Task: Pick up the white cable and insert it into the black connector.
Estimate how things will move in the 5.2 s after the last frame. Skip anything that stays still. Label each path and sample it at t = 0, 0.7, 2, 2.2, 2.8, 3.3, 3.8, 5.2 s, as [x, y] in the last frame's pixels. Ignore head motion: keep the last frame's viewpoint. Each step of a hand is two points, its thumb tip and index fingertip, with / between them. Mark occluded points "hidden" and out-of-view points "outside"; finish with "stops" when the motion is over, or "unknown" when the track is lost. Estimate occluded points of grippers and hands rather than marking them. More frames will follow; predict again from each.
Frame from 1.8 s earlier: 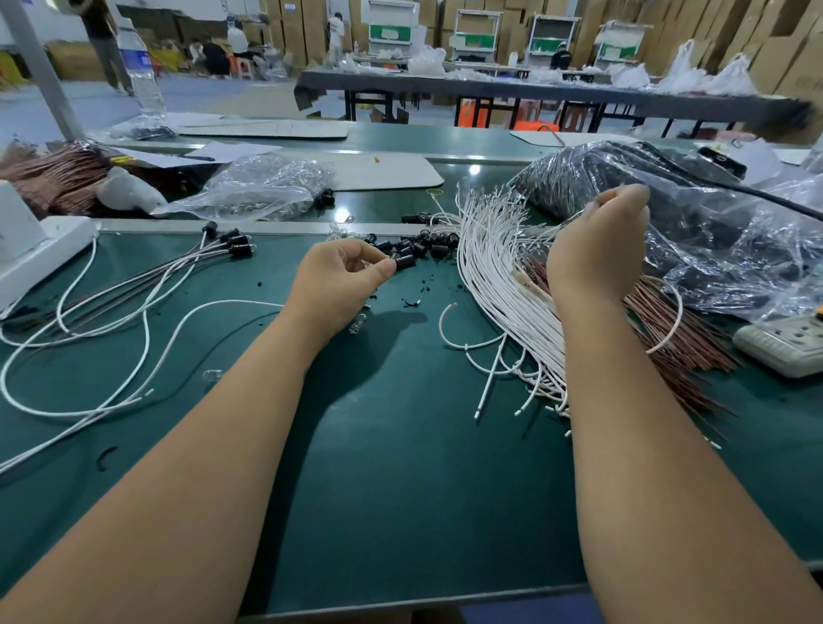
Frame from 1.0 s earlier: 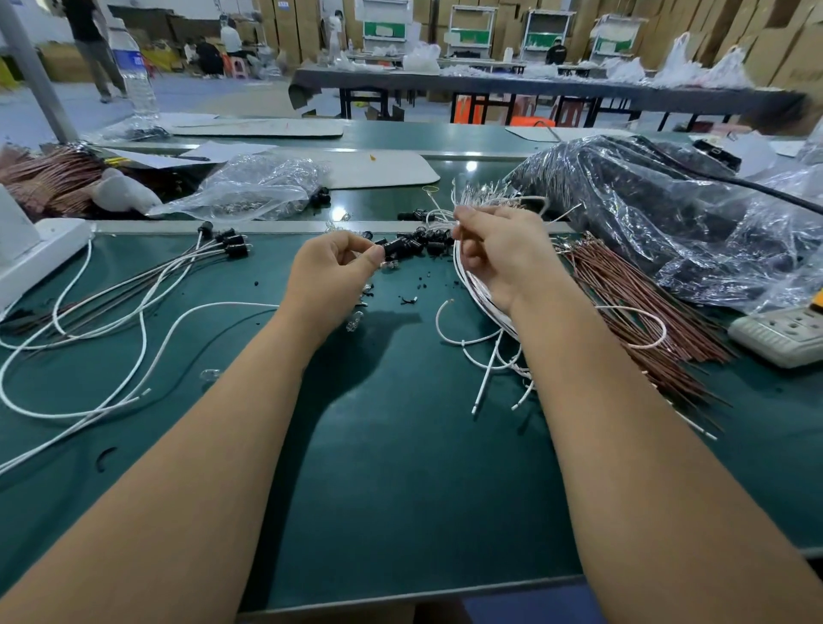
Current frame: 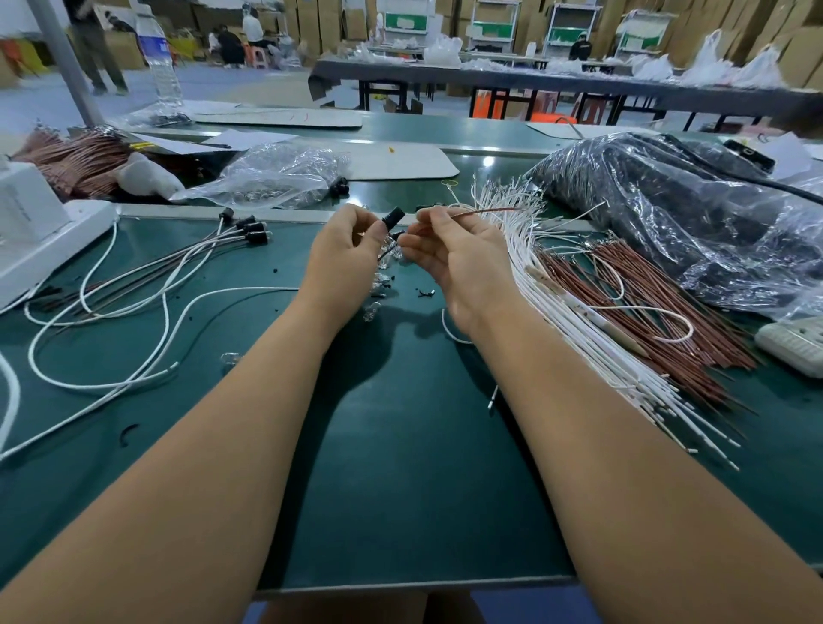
black connector: [393, 217] [400, 225] [407, 237] [406, 235] [423, 236] [416, 233] [399, 234] [414, 247]
white cable: [231, 289] [228, 288] [229, 288] [228, 286] [234, 268] [238, 270] [233, 282] [234, 283]
brown cable: [489, 211] [491, 213] [505, 199] [502, 218] [462, 228] [386, 237] [275, 292] [267, 311]
left hand: [381, 222]/[383, 229] [387, 229]/[386, 238] [392, 240]/[395, 244] [390, 237]/[390, 245] [355, 248]/[357, 248] [379, 244]/[382, 253] [382, 240]/[387, 241] [405, 253]/[394, 259]
right hand: [433, 212]/[418, 218] [454, 216]/[447, 222] [447, 212]/[438, 221] [422, 223]/[416, 231] [434, 233]/[433, 229] [421, 236]/[421, 226] [424, 219]/[422, 232] [437, 239]/[430, 247]

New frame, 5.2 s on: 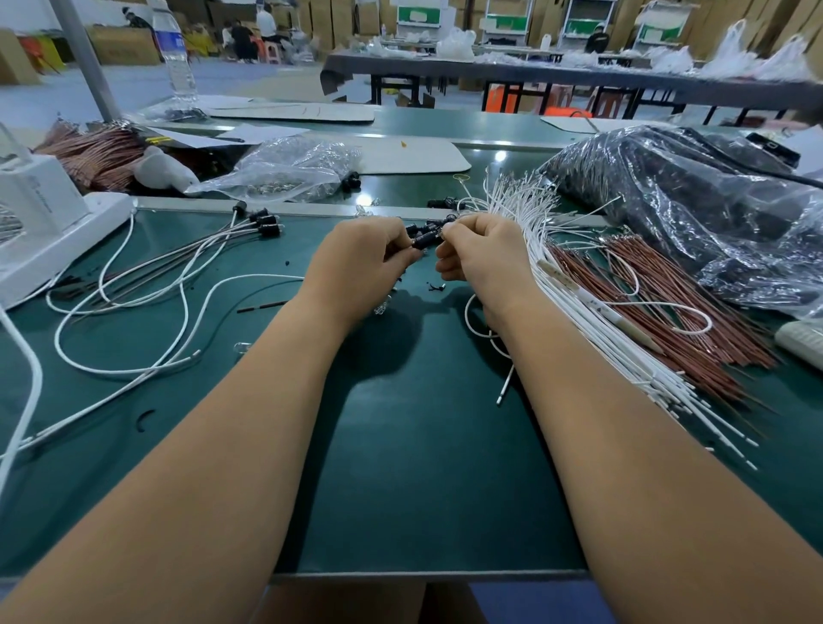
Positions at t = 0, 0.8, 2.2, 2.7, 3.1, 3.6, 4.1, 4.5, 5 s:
brown cable: [279, 304] [267, 313] [263, 311] [267, 309] [264, 309] [262, 308] [266, 305] stops
left hand: [417, 247]/[405, 253] [404, 239]/[404, 244] [399, 246]/[408, 253] [405, 252]/[411, 256] stops
right hand: [449, 233]/[442, 241] [427, 237]/[426, 242] [446, 218]/[444, 226] [438, 227]/[439, 234] [434, 229]/[437, 240] [437, 233]/[439, 246] stops

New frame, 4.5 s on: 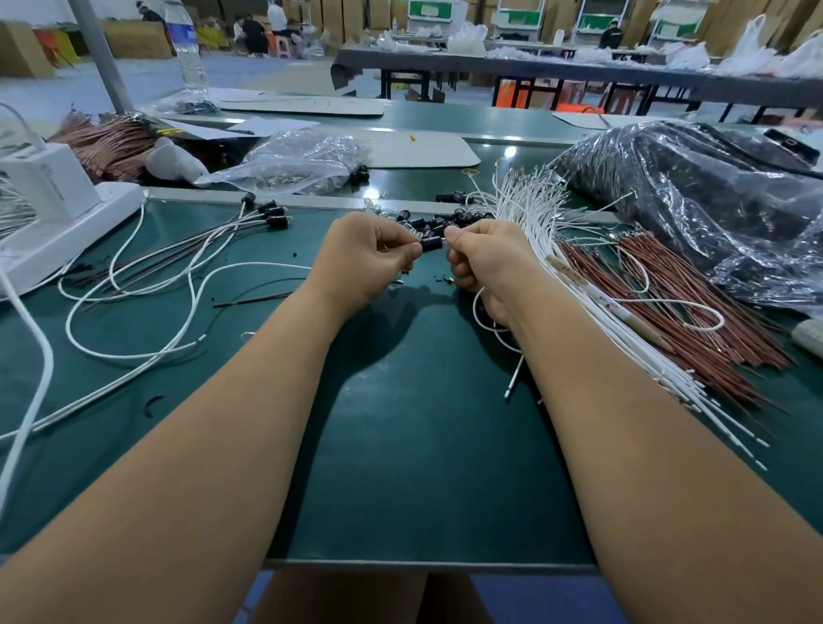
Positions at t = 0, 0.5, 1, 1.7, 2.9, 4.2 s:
right hand: [446, 230]/[452, 246] [443, 232]/[451, 244] [444, 224]/[447, 232] [447, 240]/[443, 227] [445, 229]/[445, 242] [439, 232]/[447, 239]

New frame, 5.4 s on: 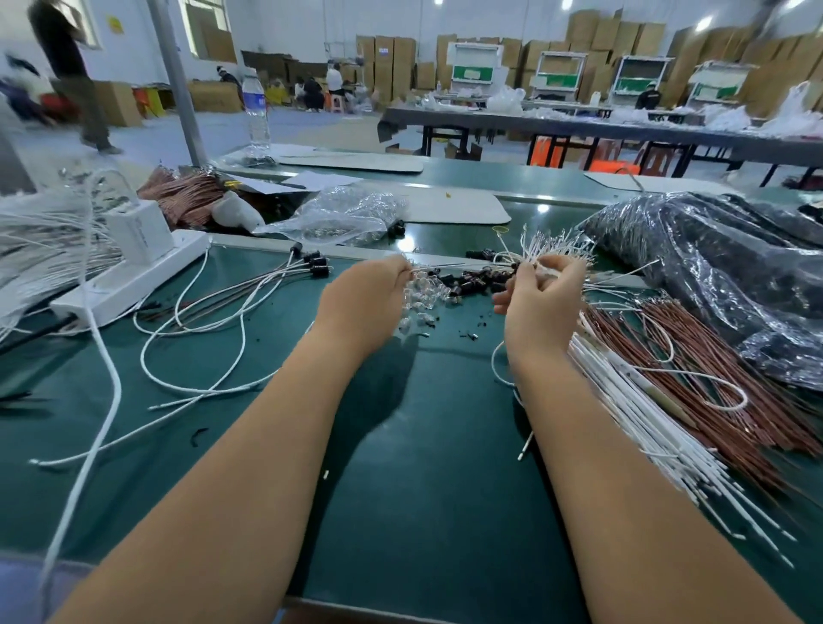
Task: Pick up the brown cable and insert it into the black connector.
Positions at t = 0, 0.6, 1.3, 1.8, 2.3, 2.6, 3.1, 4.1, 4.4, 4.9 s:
black connector: [490, 274] [371, 281] stops
white cable: [289, 354] [174, 318] [217, 305] stops
brown cable: [418, 269] [192, 306] [259, 294] stops
white cable: hidden hidden [535, 305] [537, 347] [540, 253] [505, 266] [652, 267] [641, 230] [710, 234] [672, 257]
left hand: [401, 263]/[403, 274] [262, 287]/[279, 280] [489, 304]/[501, 299] [510, 306]/[515, 306] [456, 269]/[465, 278] [456, 282]/[464, 284] [455, 291]/[446, 310] [439, 279]/[439, 285] [433, 296]/[464, 279] [437, 308]/[444, 299]
right hand: [531, 264]/[539, 259] [515, 281]/[508, 272] [553, 296]/[546, 306] [511, 266]/[531, 270] [495, 256]/[498, 261] [511, 250]/[498, 256] [484, 278]/[478, 283] [492, 254]/[468, 270] [514, 268]/[497, 271] [495, 288]/[489, 278]

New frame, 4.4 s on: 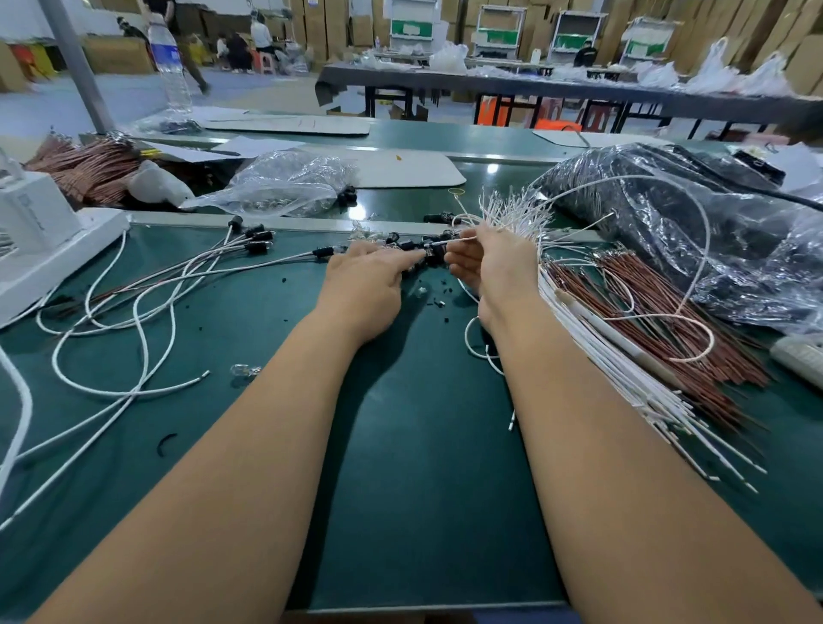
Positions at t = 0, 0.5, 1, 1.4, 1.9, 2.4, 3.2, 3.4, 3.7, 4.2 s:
white cable: [669, 181] [634, 207] [621, 220] [620, 222] [601, 231] [595, 256] [564, 249] [524, 234] [488, 227] [411, 248]
black connector: hidden [404, 279] [401, 261] [403, 255] [404, 253] [409, 251] [411, 259] [428, 245] [429, 244] [405, 249]
left hand: [394, 265]/[425, 245] [398, 278]/[406, 268] [391, 263]/[401, 249] [396, 259]/[403, 246] [400, 261]/[404, 242] [408, 266]/[406, 244] [406, 268]/[412, 251] [354, 246]/[360, 241] [342, 252]/[347, 228] [350, 261]/[356, 258]
right hand: [476, 230]/[459, 234] [458, 252]/[452, 241] [459, 250]/[454, 242] [454, 251]/[450, 244] [443, 252]/[438, 246] [437, 244]/[439, 240] [414, 255]/[413, 255] [432, 238]/[435, 242] [432, 238]/[434, 237] [407, 256]/[409, 254]

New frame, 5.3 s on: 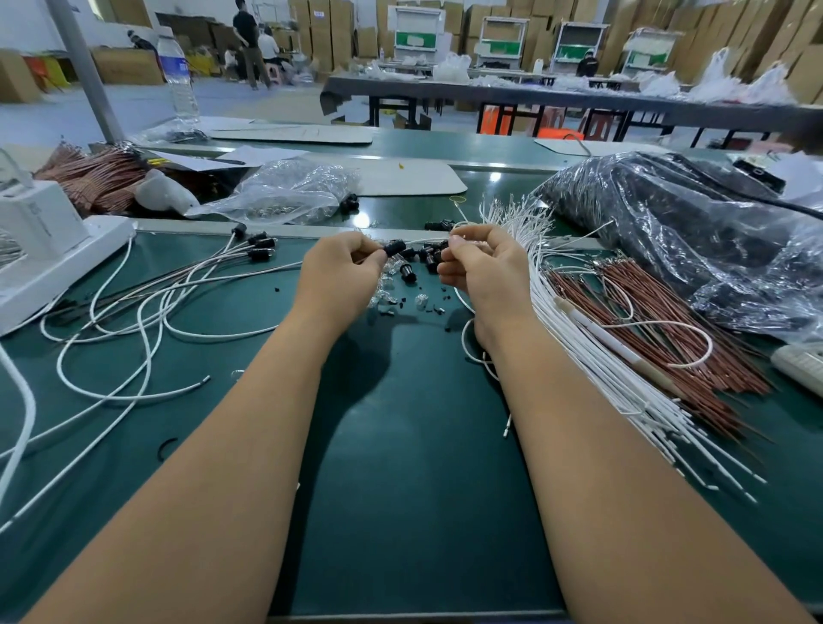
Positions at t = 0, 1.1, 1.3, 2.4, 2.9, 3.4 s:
white cable: [238, 335] [229, 362] [231, 360] [226, 361] [236, 360] [238, 362]
black connector: [395, 247] [401, 257] [404, 257] [423, 254] [431, 271] [435, 266]
left hand: [378, 251]/[384, 260] [383, 256]/[389, 258] [387, 254]/[391, 255] [414, 253]/[412, 259] [421, 267]/[421, 273] [422, 261]/[418, 273]
right hand: [453, 243]/[453, 238] [423, 255]/[418, 255] [430, 252]/[420, 258] [472, 236]/[465, 246] unknown

